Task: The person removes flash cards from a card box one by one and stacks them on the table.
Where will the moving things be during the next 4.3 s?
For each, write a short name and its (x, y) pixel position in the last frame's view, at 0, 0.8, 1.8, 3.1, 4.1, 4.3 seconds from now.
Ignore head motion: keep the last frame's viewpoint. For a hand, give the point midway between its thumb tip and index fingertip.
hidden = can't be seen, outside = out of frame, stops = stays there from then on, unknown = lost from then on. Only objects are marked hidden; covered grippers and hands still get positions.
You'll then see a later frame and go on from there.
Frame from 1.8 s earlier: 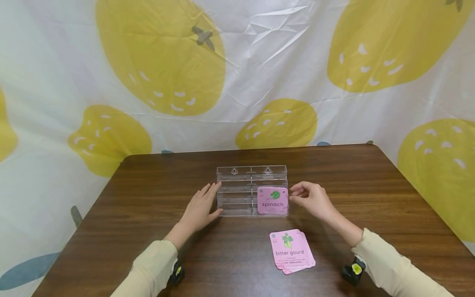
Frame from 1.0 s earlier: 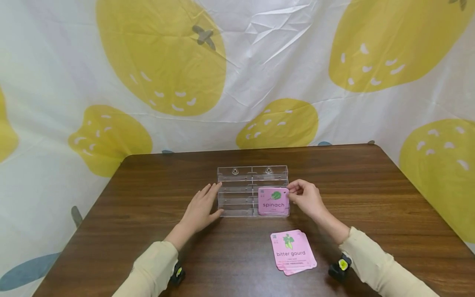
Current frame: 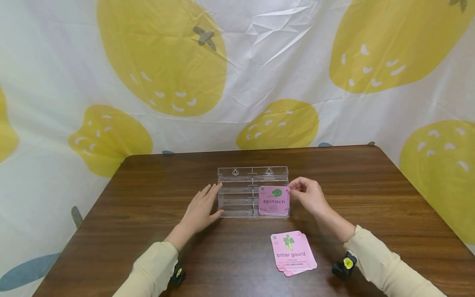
pink spinach flash card: (274, 200) (276, 200) (288, 220) (294, 248) (297, 251) (295, 252)
right hand: (289, 187) (288, 185) (299, 201) (302, 225) stops

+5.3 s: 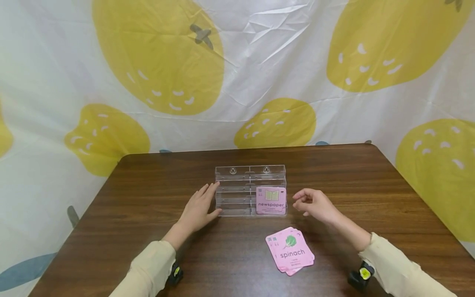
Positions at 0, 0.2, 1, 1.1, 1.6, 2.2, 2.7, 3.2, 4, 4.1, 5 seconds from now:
pink newspaper flash card: (271, 200) (271, 200) (270, 201) (270, 201) (269, 198) (270, 192) (269, 188) (270, 196) (279, 218) (280, 220) (289, 243)
right hand: (293, 199) (289, 194) (280, 188) (280, 188) (282, 187) (283, 181) (284, 178) (283, 182) (288, 199) (289, 201) (295, 221)

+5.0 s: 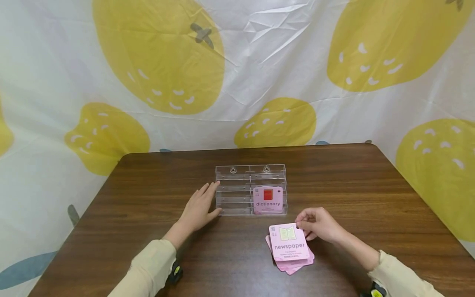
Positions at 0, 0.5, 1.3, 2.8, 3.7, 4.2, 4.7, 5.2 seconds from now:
pink dictionary flash card: (268, 200) (268, 200) (268, 200) (268, 200) (266, 203) (269, 196) (272, 197) (279, 203)
right hand: (295, 220) (295, 222) (298, 219) (280, 191) (279, 192) (282, 187) (285, 183) (290, 187)

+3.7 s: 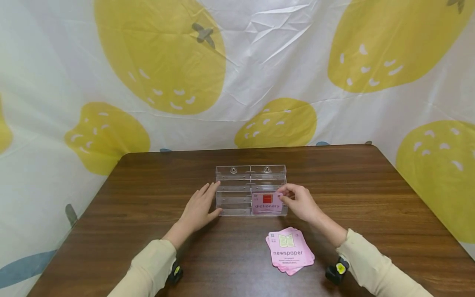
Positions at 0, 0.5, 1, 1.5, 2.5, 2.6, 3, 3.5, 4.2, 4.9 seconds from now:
pink dictionary flash card: (267, 203) (270, 196) (273, 197) (280, 204) (291, 220) (291, 223) (292, 231) (291, 241) (290, 246) (291, 247)
right hand: (279, 193) (282, 187) (286, 184) (291, 188) (300, 201) (300, 203) (299, 211) (297, 220) (296, 224) (297, 227)

